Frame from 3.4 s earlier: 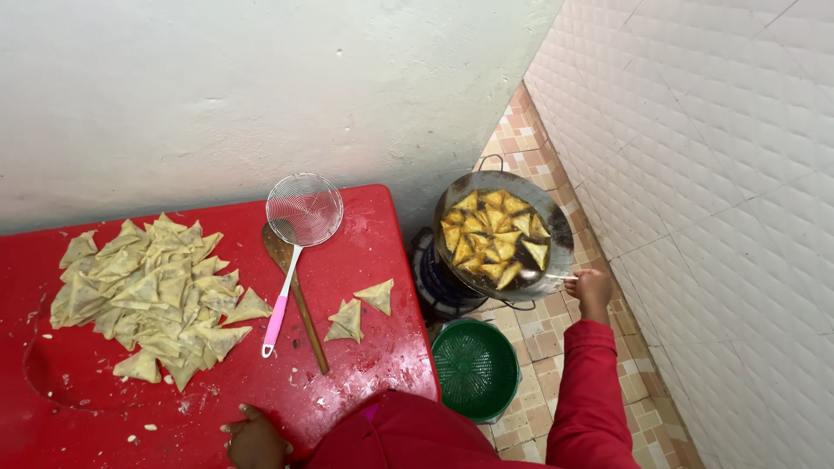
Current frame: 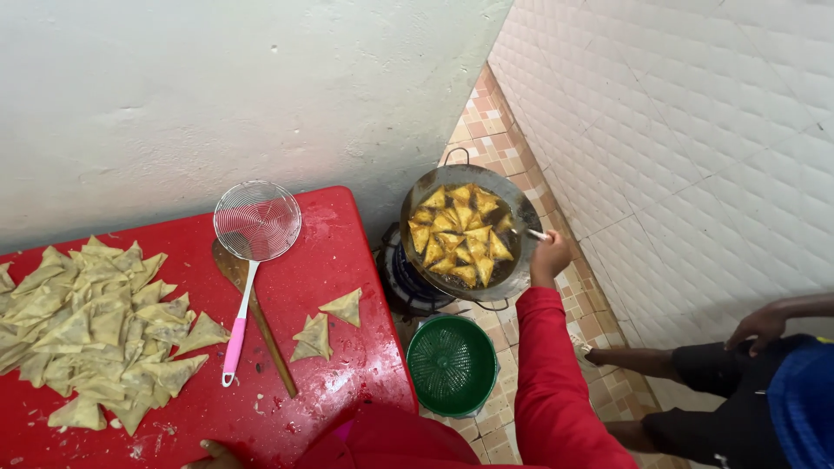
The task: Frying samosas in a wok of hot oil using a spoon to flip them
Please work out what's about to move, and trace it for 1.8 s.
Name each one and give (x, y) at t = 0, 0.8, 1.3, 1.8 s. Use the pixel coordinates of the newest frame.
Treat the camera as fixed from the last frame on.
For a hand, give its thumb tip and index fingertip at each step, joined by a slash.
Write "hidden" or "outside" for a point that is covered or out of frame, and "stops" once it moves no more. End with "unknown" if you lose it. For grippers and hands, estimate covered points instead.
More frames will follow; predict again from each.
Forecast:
small metal spoon: (529, 233) (548, 234) (338, 324) (286, 384)
wire skimmer with pink handle: (254, 258) (254, 258) (228, 263) (227, 265)
right hand: (548, 238)/(545, 232) (556, 243)/(551, 234) (381, 343)/(365, 337) (327, 384)/(331, 379)

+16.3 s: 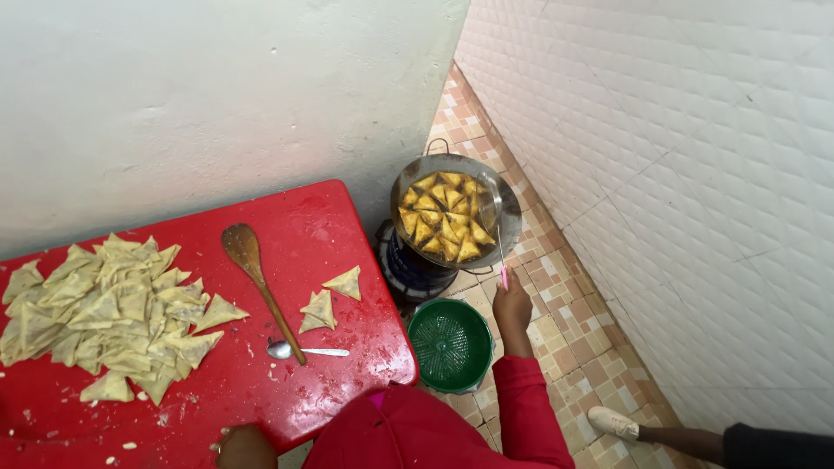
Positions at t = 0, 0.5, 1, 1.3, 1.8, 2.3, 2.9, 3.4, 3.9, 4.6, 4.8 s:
wire skimmer with pink handle: (498, 228) (476, 228) (478, 229) (482, 229) (451, 227) (469, 220) (447, 233) (472, 237) (470, 235) (472, 230) (460, 224)
right hand: (499, 283)/(509, 267) (487, 288)/(495, 271) (491, 290)/(498, 271) (492, 285)/(497, 266) (468, 286)/(472, 267) (479, 274)/(484, 255) (465, 291)/(469, 270) (484, 291)/(491, 271) (480, 292)/(486, 272) (481, 291)/(488, 270) (470, 293)/(477, 270)

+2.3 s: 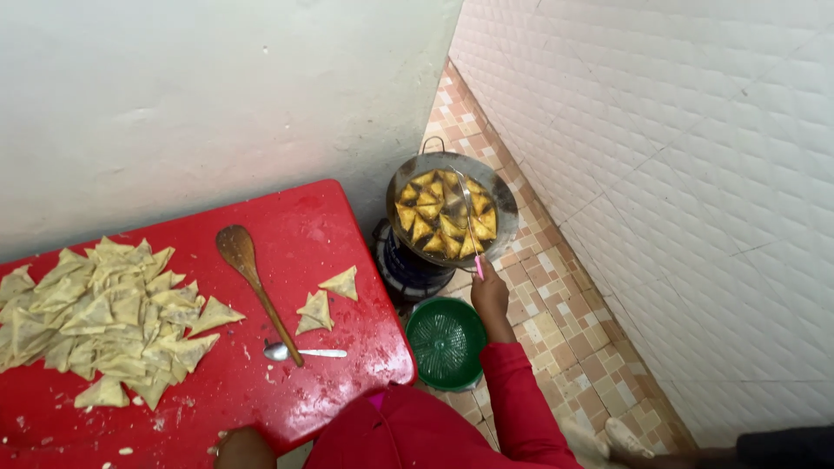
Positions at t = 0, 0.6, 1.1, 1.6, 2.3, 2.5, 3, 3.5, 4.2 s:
wire skimmer with pink handle: (468, 219) (445, 231) (471, 236) (468, 233) (471, 229) (458, 223) (461, 231) (455, 224) (480, 227)
left hand: (262, 449)/(231, 434) (244, 442)/(216, 434) (243, 446)/(218, 435) (242, 443)/(218, 434) (237, 443)/(215, 434) (239, 443)/(219, 434) (240, 446)/(218, 433) (249, 453)/(217, 434) (237, 451)/(218, 432)
right hand: (477, 273)/(482, 254) (464, 290)/(467, 269) (483, 290)/(490, 270) (479, 290)/(485, 271) (479, 289)/(486, 269) (469, 291)/(476, 269) (471, 292)/(477, 272) (465, 286)/(471, 265) (486, 276)/(493, 257)

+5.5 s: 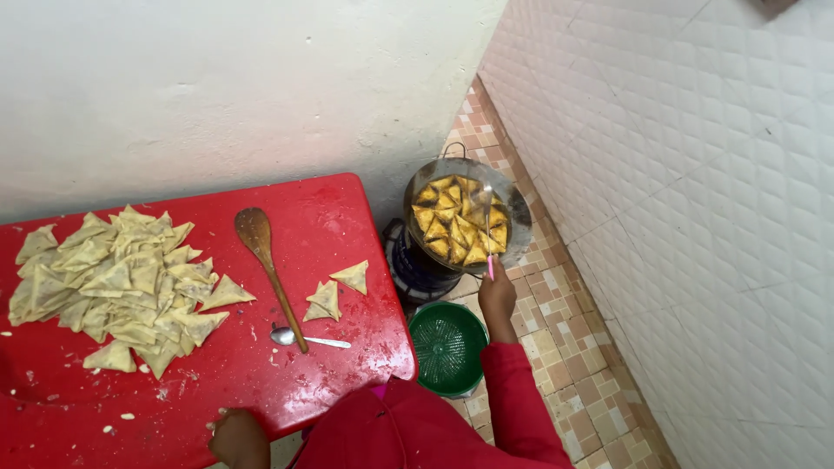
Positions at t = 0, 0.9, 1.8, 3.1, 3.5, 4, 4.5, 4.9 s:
wire skimmer with pink handle: (485, 223) (456, 213) (478, 242) (499, 241) (480, 226) (480, 228) (479, 240) (481, 238)
left hand: (232, 424)/(214, 409) (233, 423)/(215, 409) (251, 437)/(216, 407) (273, 432)/(248, 416) stops
right hand: (487, 275)/(495, 257) (465, 268)/(472, 249) (483, 307)/(493, 288) (500, 301)/(510, 283) (489, 284)/(496, 265) (489, 287)/(496, 268) (488, 302)/(496, 283) (489, 306)/(498, 285)

